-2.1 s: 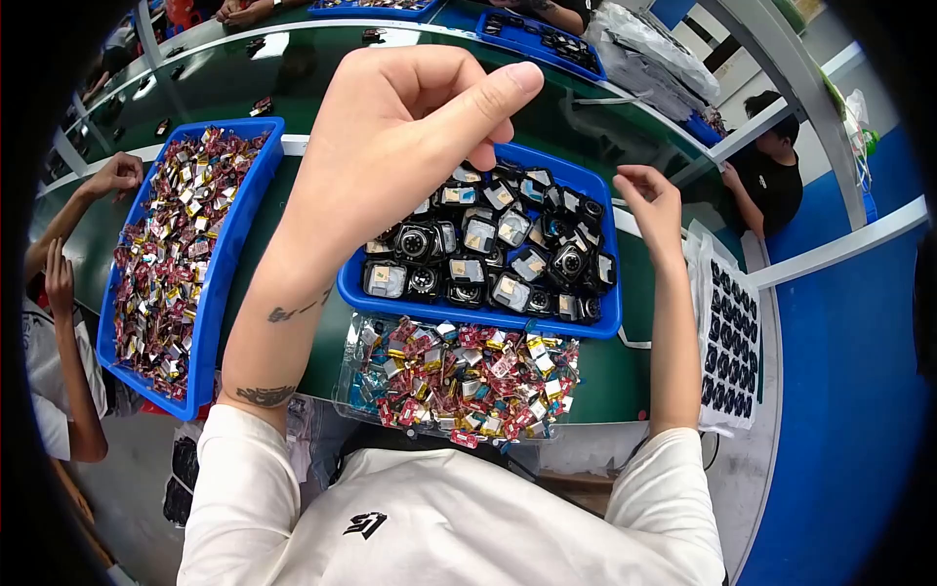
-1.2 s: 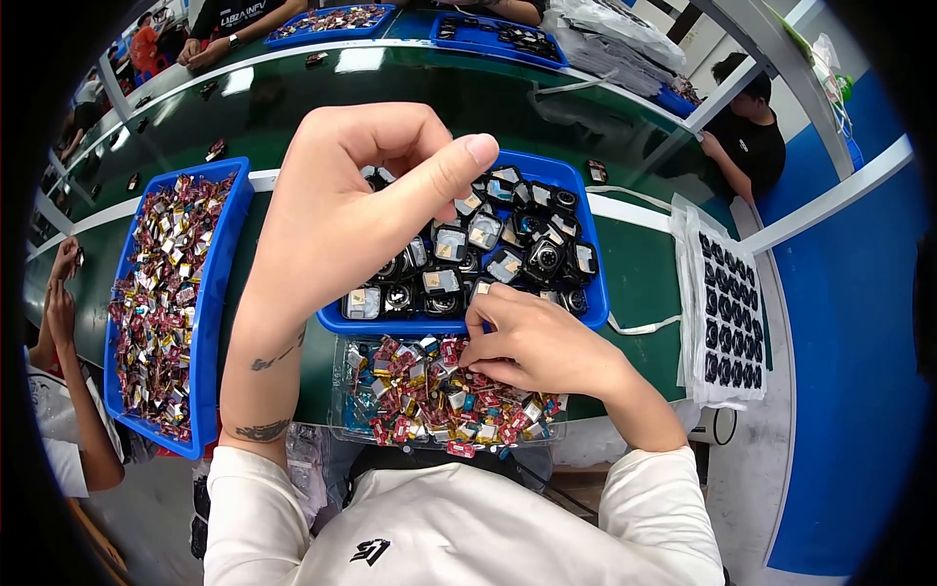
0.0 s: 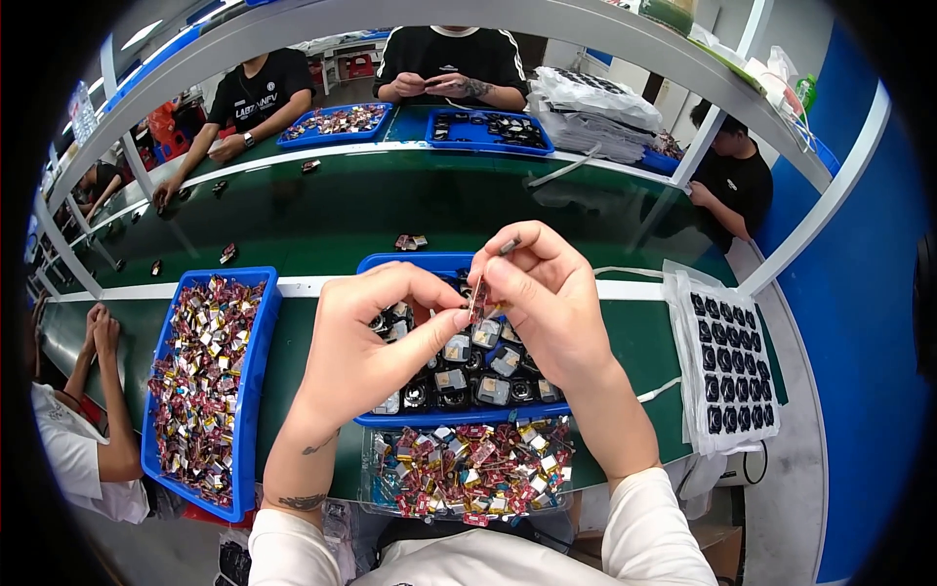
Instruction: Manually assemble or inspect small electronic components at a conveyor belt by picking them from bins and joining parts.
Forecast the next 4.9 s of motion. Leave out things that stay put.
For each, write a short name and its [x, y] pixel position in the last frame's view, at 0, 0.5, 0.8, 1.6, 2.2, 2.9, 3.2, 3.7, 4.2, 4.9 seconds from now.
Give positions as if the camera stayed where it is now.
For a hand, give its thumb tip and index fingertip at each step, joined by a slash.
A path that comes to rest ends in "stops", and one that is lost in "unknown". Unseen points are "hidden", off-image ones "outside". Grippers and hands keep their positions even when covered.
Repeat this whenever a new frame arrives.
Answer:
red circuit board with battery: [477, 300] [477, 281] [457, 273] [431, 301] [394, 287] [389, 297] [411, 296] [411, 292] [449, 264] [464, 275]
black watch housing: hidden hidden hidden hidden hidden [448, 294] [457, 287] [455, 281] [456, 271] [475, 269]
left hand: [462, 317]/[456, 307] [466, 302]/[447, 283] [453, 296]/[430, 293] [463, 298]/[463, 293] [438, 271]/[436, 269] [428, 279]/[423, 278] [433, 284]/[428, 282] [428, 274]/[426, 273] [444, 275]/[439, 269] [455, 277]/[453, 272]
right hand: [493, 266]/[489, 240] [485, 287]/[496, 257] [497, 286]/[488, 260] [489, 297]/[494, 307] [455, 369]/[442, 343] [436, 297]/[420, 282] [445, 296]/[431, 259] [447, 286]/[435, 257] [473, 260]/[457, 245] [478, 266]/[484, 250]

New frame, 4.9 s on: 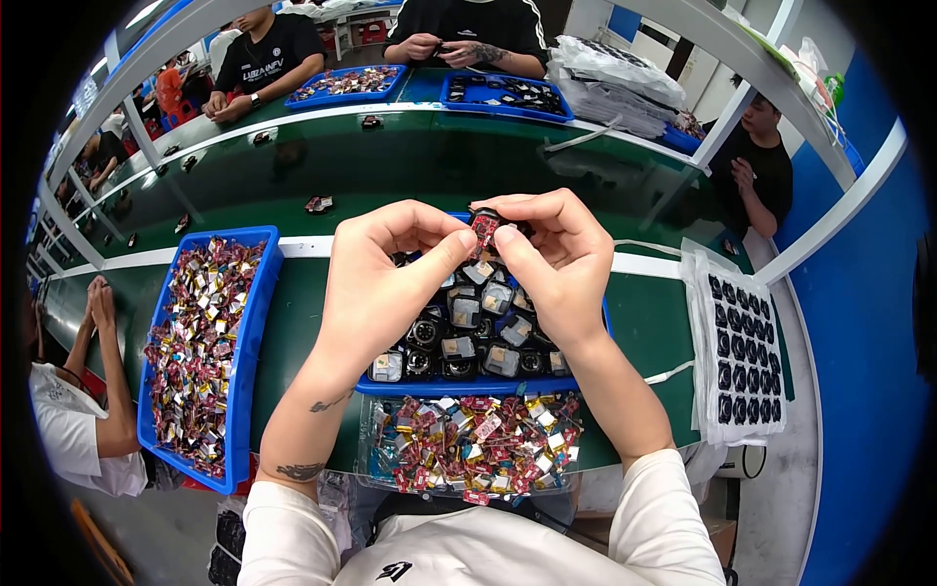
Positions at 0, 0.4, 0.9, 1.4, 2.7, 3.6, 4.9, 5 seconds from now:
red circuit board with battery: [483, 231] [533, 199] [597, 221] [459, 221] stops
black watch housing: [495, 227] [543, 186] [603, 217] [459, 219] stops
red circuit board with battery: hidden hidden hidden hidden [493, 346] [446, 368] stops
left hand: [470, 237]/[467, 232] [389, 160]/[380, 174] [388, 170]/[382, 180] [414, 173]/[413, 205] [485, 362]/[484, 344] [469, 379]/[469, 356] [475, 373]/[472, 368] [476, 375]/[473, 370]
right hand: [496, 227]/[503, 210] [555, 185]/[565, 174] [609, 207]/[614, 206] [479, 307]/[481, 295] [507, 352]/[510, 341] [492, 369]/[482, 357] [492, 368]/[498, 367] [492, 368]/[498, 367]

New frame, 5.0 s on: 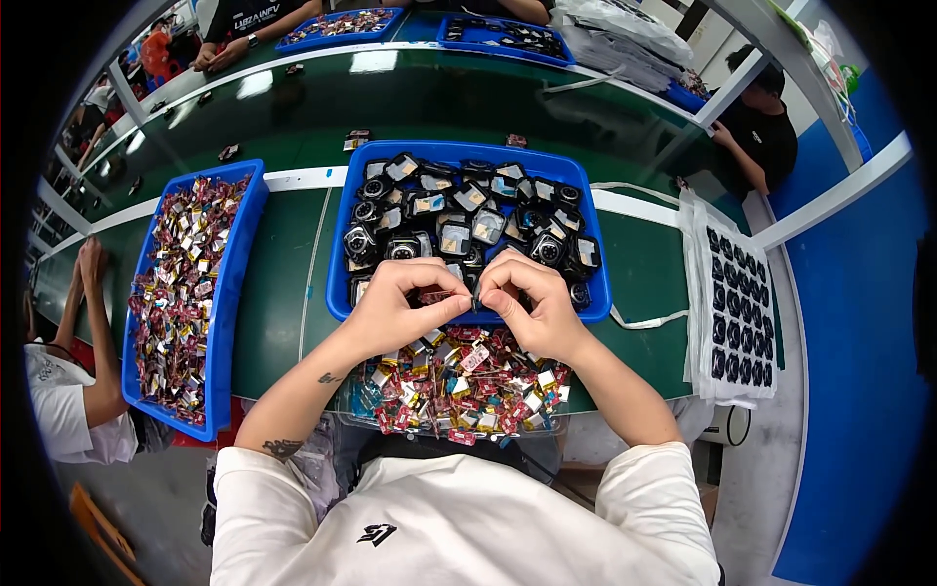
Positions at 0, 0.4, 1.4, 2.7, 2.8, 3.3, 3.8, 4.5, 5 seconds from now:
red circuit board with battery: [435, 297] [405, 261] [417, 269] [437, 269] [440, 266] [462, 269] [460, 257] [454, 274] [477, 249]
black watch housing: hidden [504, 262] [486, 254] [467, 268] [468, 267] [475, 267] [470, 263] [467, 270] [492, 249]
left hand: [464, 304]/[462, 299] [438, 261]/[440, 261] [443, 274]/[444, 268] [448, 273]/[445, 259] [442, 269]/[438, 259] [453, 282]/[451, 276] [445, 276]/[431, 261] [439, 283]/[431, 260] [440, 270]/[436, 234]
right hand: [482, 296]/[488, 295] [511, 267]/[502, 255] [477, 259]/[471, 226] [473, 261]/[459, 245] [474, 260]/[461, 243] [470, 268]/[471, 257] [461, 275]/[460, 259] [461, 280]/[451, 265] [495, 259]/[483, 252]

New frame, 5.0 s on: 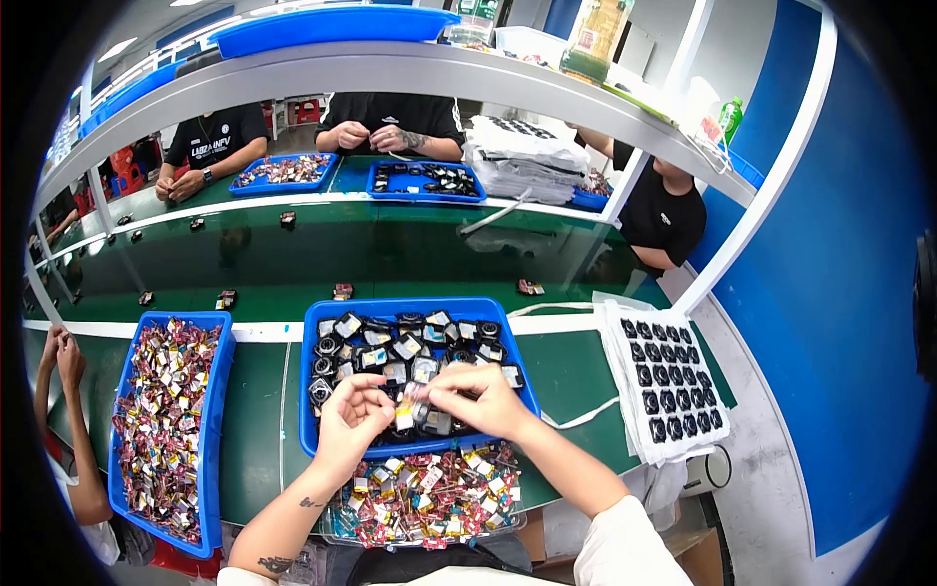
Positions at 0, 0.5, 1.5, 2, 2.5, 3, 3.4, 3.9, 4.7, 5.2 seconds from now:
red circuit board with battery: [416, 393] [591, 271] [571, 294] [546, 320] stops
black watch housing: [427, 391] [593, 268] [570, 292] [543, 319] stops
red circuit board with battery: hidden hidden hidden [414, 458] [420, 459] [434, 441] [432, 439] [428, 436] [402, 435] [407, 445]
left hand: [391, 411]/[383, 381] [387, 408]/[386, 376] [393, 402]/[396, 388] [404, 425]/[405, 421] [416, 439]/[419, 434] [417, 441]/[422, 433] [418, 444]/[421, 434] [420, 443]/[415, 432] [422, 443]/[420, 433] [426, 454]/[427, 444]
right hand: [433, 396]/[423, 392] [579, 277]/[589, 269] [451, 447]/[443, 439] [444, 457]/[438, 450] [445, 458]/[439, 456] [445, 431]/[438, 426] [445, 432]/[439, 424] [442, 438]/[437, 427] [443, 441]/[444, 434] [446, 446]/[449, 452]

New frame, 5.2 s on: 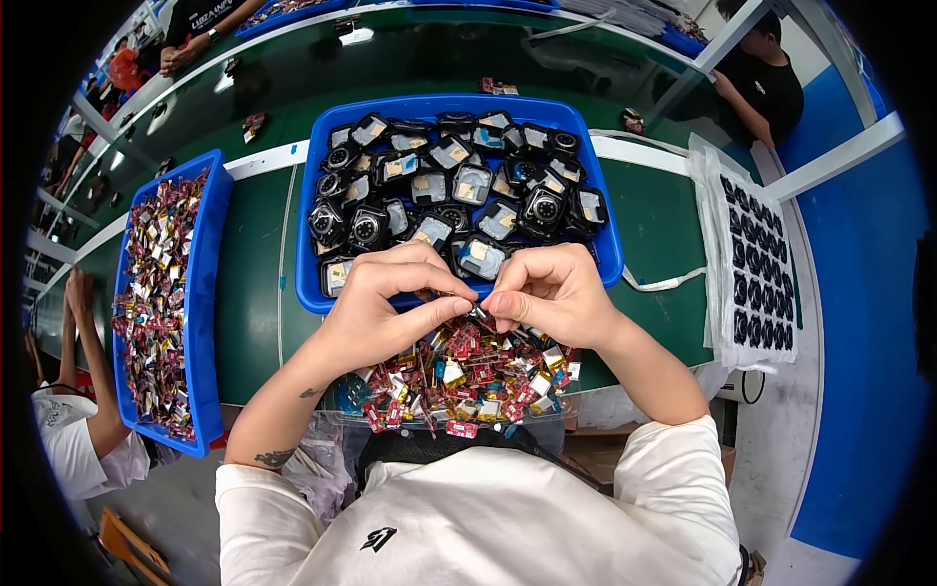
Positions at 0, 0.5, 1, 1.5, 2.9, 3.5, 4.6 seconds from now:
red circuit board with battery: [436, 294] [400, 274] [398, 271] [406, 286] [410, 285] [459, 279] [580, 123]
black watch housing: [543, 209] [543, 209] [536, 211] [482, 264] [463, 280] [481, 270] [587, 126]
left hand: [463, 308]/[466, 294] [436, 289]/[433, 284] [434, 284]/[431, 281] [448, 290]/[445, 284] [448, 286]/[446, 279] [456, 290]/[448, 275] [458, 290]/[437, 283]
right hand: [493, 300]/[496, 308] [492, 348]/[488, 325] [571, 224]/[541, 193] [500, 265]/[482, 240] [472, 291]/[461, 261] [493, 265]/[490, 246] [592, 125]/[588, 116]

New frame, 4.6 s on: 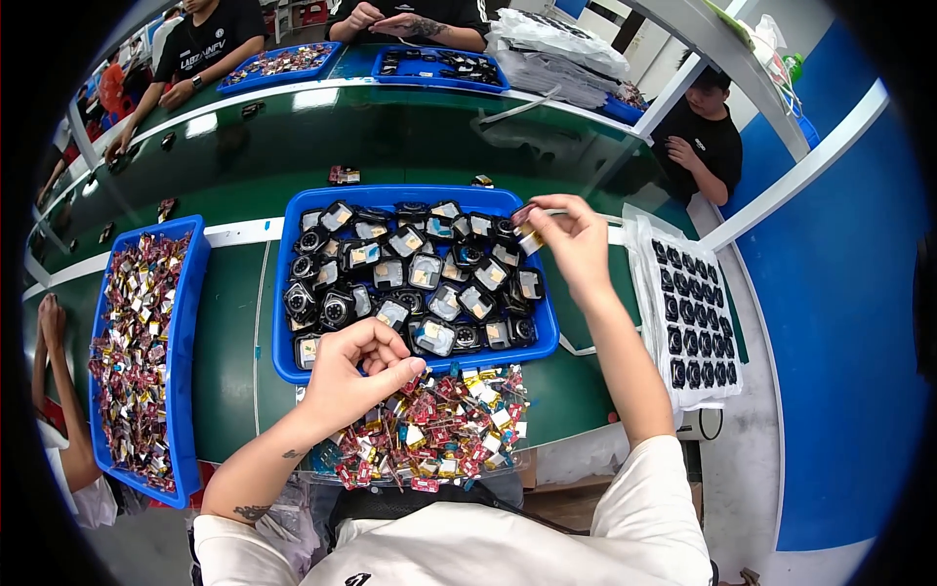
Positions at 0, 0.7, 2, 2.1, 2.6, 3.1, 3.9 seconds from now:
red circuit board with battery: [523, 217] [607, 201] [560, 217] stops
black watch housing: [530, 215] [611, 198] [548, 222] stops
left hand: [420, 364]/[401, 358] [428, 347]/[393, 373] [415, 368]/[424, 349] [418, 367]/[424, 354] [412, 375]/[425, 369] [420, 368]/[415, 359] [409, 355]/[401, 352]
right hand: [535, 212]/[532, 203] [615, 198]/[622, 198] [423, 388]/[447, 369] [421, 378]/[441, 366] [433, 387]/[439, 375] [431, 378]/[439, 364] [437, 381]/[434, 369]

